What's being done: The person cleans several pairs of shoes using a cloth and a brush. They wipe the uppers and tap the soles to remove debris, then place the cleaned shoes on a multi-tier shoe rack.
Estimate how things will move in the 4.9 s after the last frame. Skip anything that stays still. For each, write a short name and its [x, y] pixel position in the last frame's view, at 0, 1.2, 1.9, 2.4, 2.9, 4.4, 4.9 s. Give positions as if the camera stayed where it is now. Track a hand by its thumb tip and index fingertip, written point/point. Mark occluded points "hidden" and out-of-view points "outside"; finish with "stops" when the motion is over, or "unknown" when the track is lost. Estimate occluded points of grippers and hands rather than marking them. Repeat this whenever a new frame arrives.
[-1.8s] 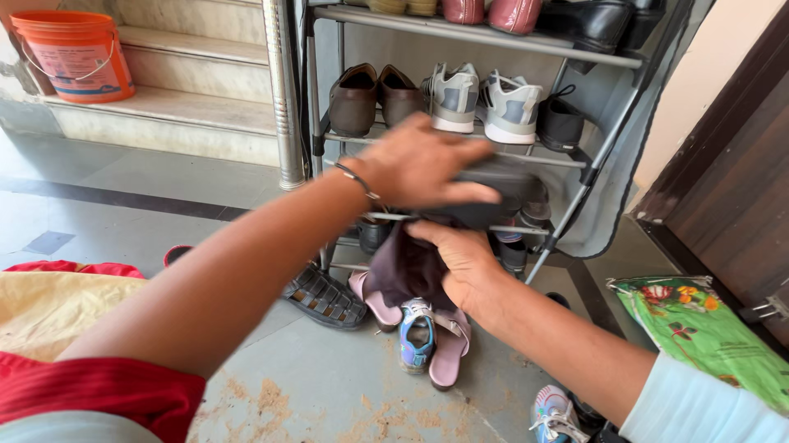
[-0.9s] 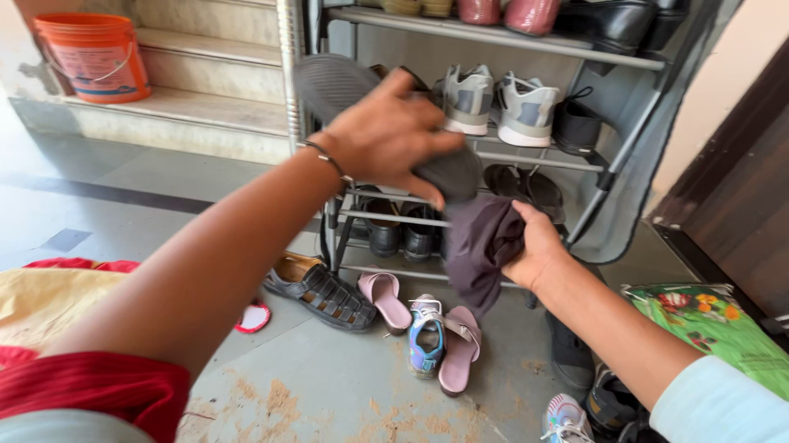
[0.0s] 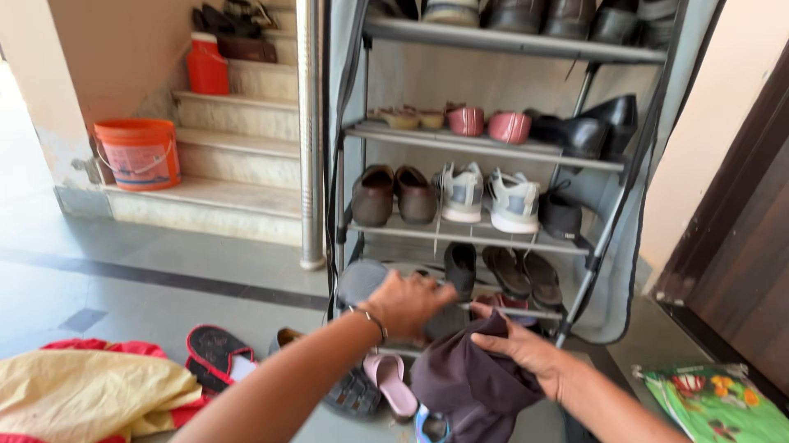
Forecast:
dark purple cloth: [471, 381] [546, 344] [492, 311] [506, 305] [487, 326] [668, 434] outside
black slip-on shoe: [401, 299] [518, 274] [474, 260] [461, 251] [471, 250] [486, 265] [486, 265]
black slip-on shoe: [460, 267] [461, 248] [440, 250] [433, 248] [442, 246] [450, 261] [450, 261]
black lace-up shoe: [575, 404] [575, 404] [575, 404] [575, 404] [575, 404] [575, 404] [593, 395]
left hand: [429, 340]/[441, 289] [475, 276]/[467, 244] [443, 266]/[440, 258] [451, 274]/[453, 258] [463, 297]/[470, 255] [601, 308]/[590, 307] [548, 316]/[541, 318]
right hand: [473, 343]/[463, 316] [521, 304]/[548, 294] [476, 278]/[480, 266] [471, 273]/[472, 260] [475, 277]/[492, 262] [654, 409]/[661, 391] [579, 428]/[605, 396]

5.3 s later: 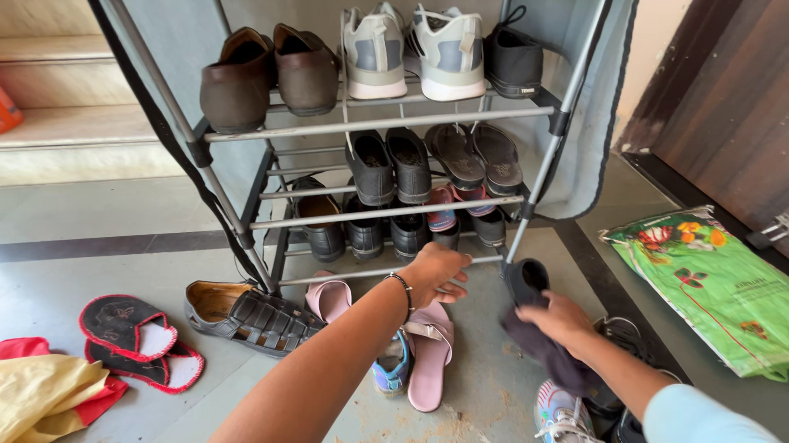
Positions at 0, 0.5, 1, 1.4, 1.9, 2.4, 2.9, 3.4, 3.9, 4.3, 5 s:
dark purple cloth: [546, 348] [460, 363] [401, 211] [347, 232] [343, 194] [347, 289] [261, 102] [397, 384] outside stops
black lace-up shoe: [528, 289] [422, 276] [397, 270] [310, 220] [357, 231] [310, 151] [370, 176] [369, 221] [419, 196] [452, 219] [485, 177]
left hand: [473, 255]/[465, 264] [429, 258]/[418, 258] [390, 218]/[412, 247] [309, 169]/[240, 140] [278, 126]/[261, 151] [183, 76]/[210, 93] [274, 86]/[306, 126] [329, 57]/[332, 85] [436, 51]/[394, 53] [446, 94]/[423, 104] [431, 88]/[431, 108]
right hand: [522, 311]/[541, 293] [443, 331]/[424, 307] [429, 166]/[422, 168] [343, 250]/[356, 242] [321, 191]/[347, 173] [311, 334]/[316, 305] [311, 165]/[324, 141] [372, 316]/[398, 277] [344, 257]/[353, 167] [453, 273]/[491, 216] [483, 209]/[519, 186]

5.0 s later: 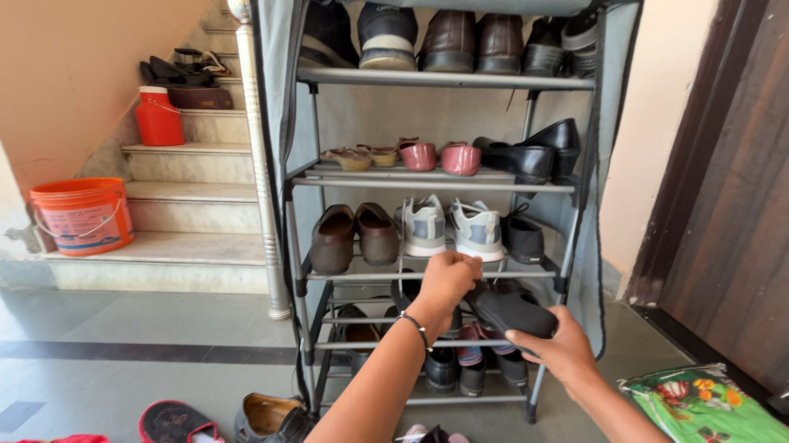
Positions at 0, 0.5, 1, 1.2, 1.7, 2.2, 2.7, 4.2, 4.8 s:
dark purple cloth: [436, 437] [436, 437] [436, 437] [436, 437] [436, 437] [436, 437] [436, 437] [431, 429] [479, 397]
black lace-up shoe: [512, 310] [584, 239] [539, 234] [528, 224] [513, 214] [502, 219] [514, 221] stops
left hand: [479, 260]/[478, 268] [495, 229]/[500, 233] [491, 232]/[497, 231] [494, 240]/[501, 243] [481, 252]/[486, 257] [485, 255]/[490, 258] [467, 251]/[472, 260] [381, 294]/[380, 302] [391, 365]/[382, 366]
right hand: [511, 333]/[535, 320] [582, 258]/[617, 239] [542, 226]/[559, 224] [520, 221]/[552, 208] [512, 241]/[512, 209] [504, 249]/[519, 202] [465, 260]/[463, 253] [450, 392]/[453, 379] [500, 359]/[479, 342]

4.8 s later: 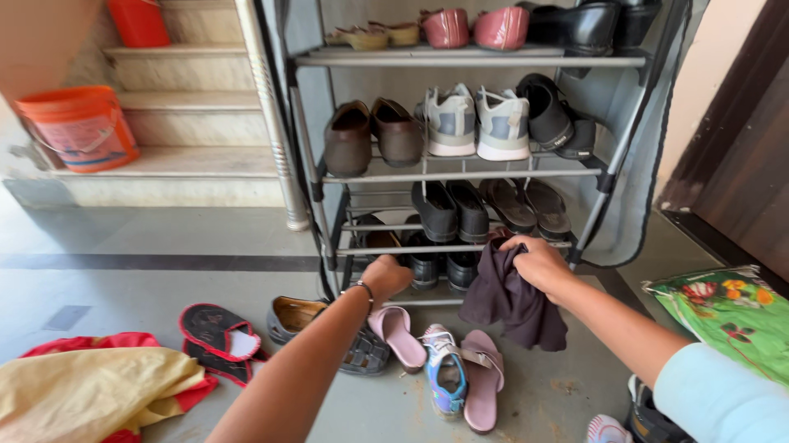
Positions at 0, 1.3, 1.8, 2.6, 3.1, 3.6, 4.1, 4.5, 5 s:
dark purple cloth: [513, 299] [507, 358] [515, 344] [574, 334] [594, 359] [566, 368] [494, 372] [552, 369] [533, 330]
pink slide sandal: [482, 379] [482, 379] [468, 369] [510, 354] [542, 351] [514, 307] [438, 335] [485, 311] [467, 284]
left hand: [410, 274]/[400, 276] [465, 356]/[461, 349] [484, 372]/[479, 365] [511, 332]/[515, 345] [543, 339]/[554, 346] [489, 324]/[508, 337] [441, 329]/[468, 345] [486, 320]/[501, 337] [459, 293]/[479, 308]
right hand: [526, 264]/[503, 249] [504, 372]/[501, 368] [523, 330]/[521, 320] [564, 320]/[555, 310] [572, 301]/[564, 302] [587, 295]/[549, 298] [495, 387]/[486, 360] [510, 319]/[493, 309] [483, 305]/[478, 285]

